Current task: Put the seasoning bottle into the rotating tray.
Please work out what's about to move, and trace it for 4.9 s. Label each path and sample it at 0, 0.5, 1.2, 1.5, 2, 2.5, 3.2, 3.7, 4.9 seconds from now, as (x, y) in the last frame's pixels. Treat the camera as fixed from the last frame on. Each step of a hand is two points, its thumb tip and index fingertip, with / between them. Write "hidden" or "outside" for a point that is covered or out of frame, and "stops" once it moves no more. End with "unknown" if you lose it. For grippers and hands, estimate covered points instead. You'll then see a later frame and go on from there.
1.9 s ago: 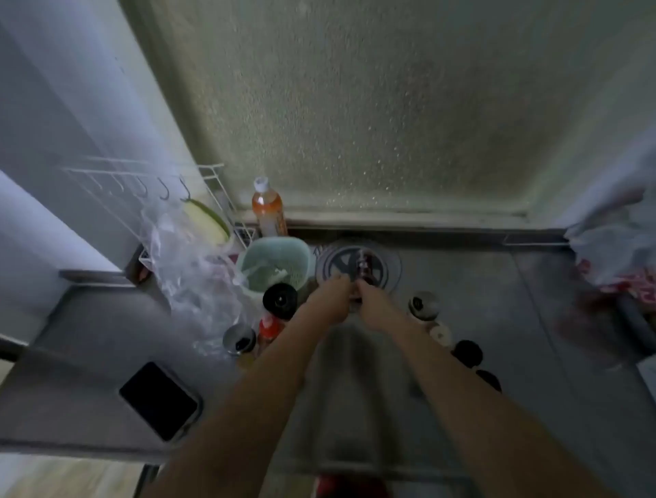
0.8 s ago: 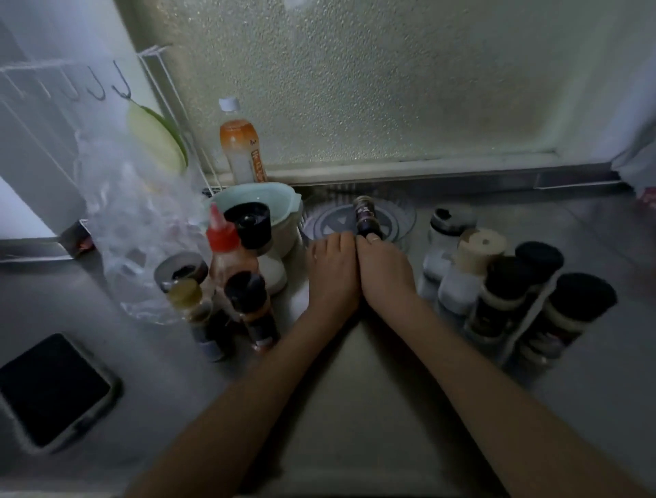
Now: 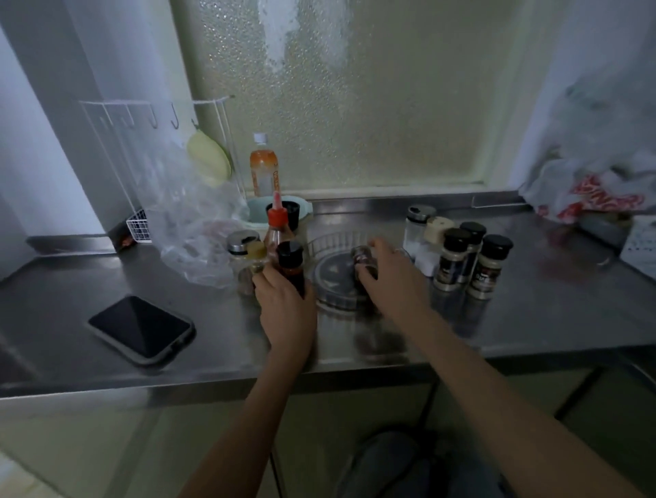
black-capped jar of orange spice: (292, 267) (324, 236) (369, 203) stops
black-capped jar of brown spice: (364, 267) (366, 253) (358, 216) stops
small gold-capped bottle: (258, 262) (258, 262) (262, 259) (273, 255) (338, 249) (341, 258) (350, 202) stops
black-capped spice jar with dark label: (451, 260) (451, 260) (448, 248) (448, 246) (438, 236) (348, 222) stops
black-capped spice jar with red and black label: (489, 267) (489, 267) (489, 267) (489, 267) (489, 267) (489, 267) (492, 254) (416, 230) (352, 244)
steel-lidded glass jar of brown powder: (243, 257) (243, 257) (243, 257) (243, 257) (243, 257) (243, 257) (243, 256) (277, 241) (329, 212)
red-capped squeeze bottle: (278, 231) (278, 231) (278, 231) (278, 231) (278, 231) (278, 231) (278, 231) (278, 231) (263, 234)
left hand: (308, 280)/(280, 272) (338, 248)/(323, 239) (284, 253)/(245, 248) (289, 245)/(261, 238) (348, 252)/(326, 227) (348, 266)/(327, 228) (267, 259)/(222, 248) (304, 245)/(263, 232) (290, 256)/(248, 236)
right hand: (357, 261)/(369, 247) (352, 238)/(367, 222) (434, 246)/(461, 229) (433, 249)/(465, 228) (426, 240)/(463, 220) (391, 253)/(403, 231) (463, 256)/(513, 240) (403, 243)/(434, 210) (433, 244)/(468, 228)

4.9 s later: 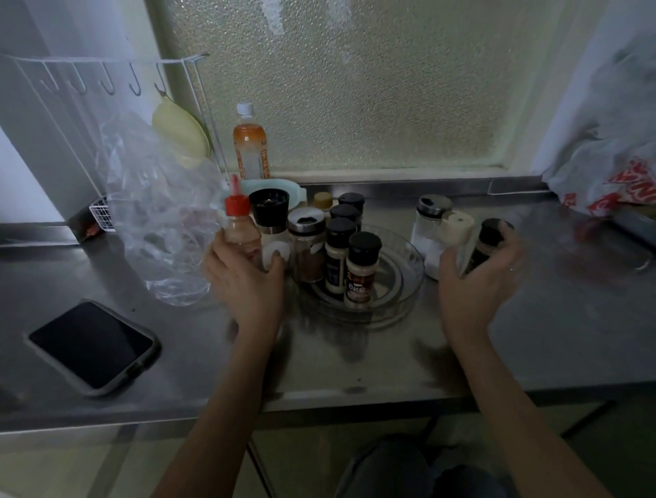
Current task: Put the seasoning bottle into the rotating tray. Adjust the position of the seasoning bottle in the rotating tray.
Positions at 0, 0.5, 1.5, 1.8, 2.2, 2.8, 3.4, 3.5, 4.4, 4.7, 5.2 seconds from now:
clear round rotating tray: (361, 277) (361, 277) (361, 277) (361, 277) (361, 277) (361, 277) (361, 277) (361, 277) (361, 277) (371, 290) (367, 293)
black-capped spice jar with red and black label: (361, 269) (361, 269) (361, 269) (344, 260) (335, 256) (321, 249) stops
black-capped jar of pale spice: (488, 244) (485, 238) (388, 222) stops
red-capped squeeze bottle: (242, 231) (248, 234) (308, 231) (303, 226) stops
beige-capped salt jar: (451, 241) (451, 241) (451, 241) (454, 231) (476, 231) (399, 263) (399, 263) (399, 263) (399, 263) (399, 263) (358, 270)
black-topped salt grinder: (272, 226) (272, 226) (272, 226) (272, 226) (272, 226) (272, 226) (268, 219) (258, 213) (372, 250) (343, 246) (319, 229)
steel-lidded glass jar of white powder: (429, 223) (429, 223) (429, 223) (429, 223) (429, 223) (429, 223) (428, 222) (438, 230) (474, 236) (447, 232) (399, 262)
left hand: (276, 257)/(225, 232) (278, 235)/(238, 222) (316, 251)/(282, 212) (355, 285)/(331, 257) (339, 276)/(320, 256) (292, 247)/(279, 251) (287, 238)/(265, 238) (285, 233)/(258, 228) (385, 274)/(357, 247) (356, 276)/(322, 237) (370, 289)/(337, 268)
right hand: (450, 246)/(494, 227) (460, 235)/(505, 225) (401, 231)/(413, 214) (439, 234)/(474, 218) (446, 233)/(481, 219) (443, 221)/(446, 212) (412, 227)/(437, 201) (421, 231)/(453, 205) (454, 232)/(508, 206) (427, 231)/(473, 200) (393, 260)/(411, 224)

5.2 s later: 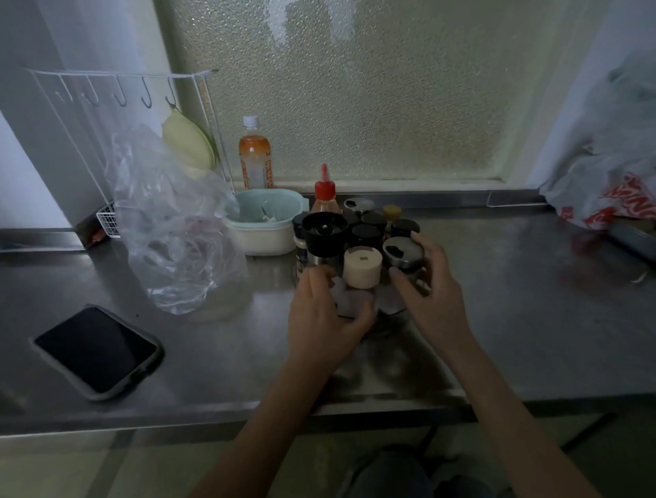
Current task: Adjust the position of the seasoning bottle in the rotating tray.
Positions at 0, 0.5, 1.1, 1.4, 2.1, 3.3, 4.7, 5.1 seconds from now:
black-capped jar of orange spice: hidden hidden hidden hidden (383, 261) (315, 276) (339, 278) (332, 276)
small gold-capped bottle: (392, 214) (392, 214) (392, 214) (392, 214) hidden hidden (403, 272) (393, 277)
steel-lidded glass jar of brown powder: (359, 207) (359, 207) (359, 207) (359, 207) hidden (413, 223) (330, 256) (330, 256)
beige-capped salt jar: (359, 279) (348, 279) (309, 220) stops
steel-lidded glass jar of white powder: (399, 272) (390, 279) (300, 240) stops
left hand: (370, 298)/(338, 277) (362, 302)/(332, 275) (391, 296)/(355, 259) (406, 283)/(368, 249) (389, 277)/(356, 243) (339, 277)/(331, 281) (357, 284)/(334, 269) (352, 279)/(328, 268)
right hand: (392, 270)/(410, 236) (380, 292)/(397, 262) (422, 222)/(421, 215) (395, 215)/(405, 205) (382, 246)/(388, 225) (413, 217)/(450, 182) (390, 281)/(409, 258) (368, 206)/(384, 183)

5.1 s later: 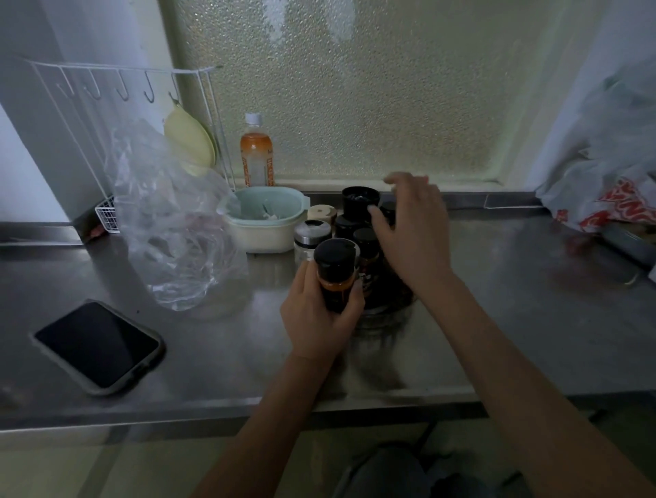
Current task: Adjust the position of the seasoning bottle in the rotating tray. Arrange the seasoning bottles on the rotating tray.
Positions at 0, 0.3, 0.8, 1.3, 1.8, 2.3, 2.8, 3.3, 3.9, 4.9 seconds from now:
black-capped jar of orange spice: (336, 274) (324, 265) (313, 272) (310, 280) (319, 277) (304, 277) (350, 285) (325, 273) (325, 269) (319, 269)
small gold-capped bottle: (399, 275) (391, 279) (374, 286) (374, 286) (374, 286) (374, 286) (374, 286) (374, 286) (374, 286) hidden
black-capped jar of pale spice: hidden hidden hidden hidden hidden hidden hidden hidden (409, 289) (378, 225)
black-topped salt grinder: (360, 205) (352, 204) (383, 157) (379, 268) (358, 267) (345, 262) (318, 217) stops
left hand: (356, 278)/(333, 266) (353, 277)/(332, 269) (353, 277)/(333, 263) (346, 272)/(324, 256) (344, 274)/(326, 260) (327, 267)/(314, 268) (354, 280)/(334, 279) (318, 262)/(310, 268) (320, 261)/(314, 267) (325, 263)/(312, 267)
right hand: (373, 205)/(388, 183) (336, 205)/(352, 181) (386, 106)/(398, 96) (361, 229)/(370, 209) (340, 237)/(351, 208) (346, 266)/(345, 215) (424, 243)/(412, 251) (406, 313)/(403, 312) (410, 284)/(418, 267) (380, 235)/(370, 212)

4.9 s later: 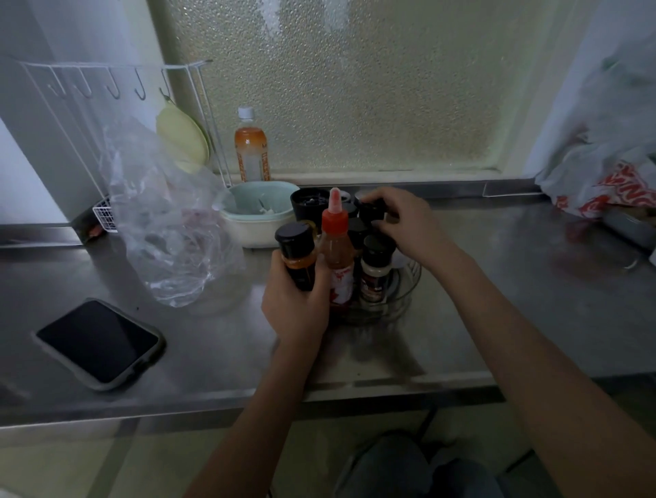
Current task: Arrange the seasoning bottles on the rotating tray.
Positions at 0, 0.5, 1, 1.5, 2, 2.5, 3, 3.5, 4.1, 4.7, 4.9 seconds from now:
black-capped jar of orange spice: (298, 256) (304, 258) (291, 258) (311, 262) (315, 260) stops
small gold-capped bottle: hidden hidden hidden hidden hidden (299, 244) (306, 251) (298, 242) (303, 245) (305, 249) (328, 252)
black-capped spice jar with red and black label: (376, 271) (376, 271) (376, 271) (376, 271) (376, 271) (381, 271) (364, 264) (334, 263) (340, 263) (378, 255) (379, 244)
red-capped squeeze bottle: (336, 252) (336, 252) (420, 145) (410, 236) (408, 217) (394, 237) stops
left hand: (319, 255)/(306, 259) (327, 258)/(311, 258) (316, 257)/(305, 254) (330, 261)/(317, 258) (342, 259)/(315, 254) (344, 275)/(320, 254) (313, 262)/(297, 265) (310, 252)/(300, 258) (308, 251)/(310, 261) (309, 255)/(316, 263) (330, 259)/(328, 261)
right hand: (375, 226)/(364, 203) (368, 201)/(349, 188) (449, 93)/(465, 61) (399, 218)/(405, 196) (391, 222)/(394, 203) (367, 276)/(395, 224) (350, 283)/(377, 248) (335, 283)/(348, 260) (326, 273)/(361, 252) (374, 271)/(400, 248) (365, 277)/(375, 265)

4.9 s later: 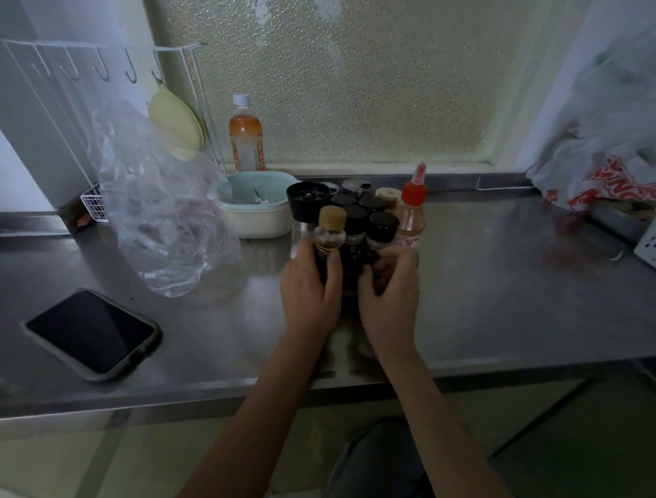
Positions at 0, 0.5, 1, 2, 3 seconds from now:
clear round rotating tray: (352, 282) (352, 282) (352, 282) (361, 272) (350, 215)
black-capped jar of orange spice: (326, 243) (318, 246) (329, 249) (345, 243) (345, 243)
small gold-capped bottle: (329, 241) (374, 252) (358, 254) (374, 248) (374, 248)
left hand: (331, 248)/(328, 251) (330, 256)/(319, 240) (328, 260)/(312, 244) (360, 289)/(345, 286) (354, 227)/(342, 226)
right hand: (365, 266)/(376, 254) (351, 266)/(367, 245) (346, 272)/(368, 253) (371, 287)/(382, 285) (360, 228)/(368, 222)

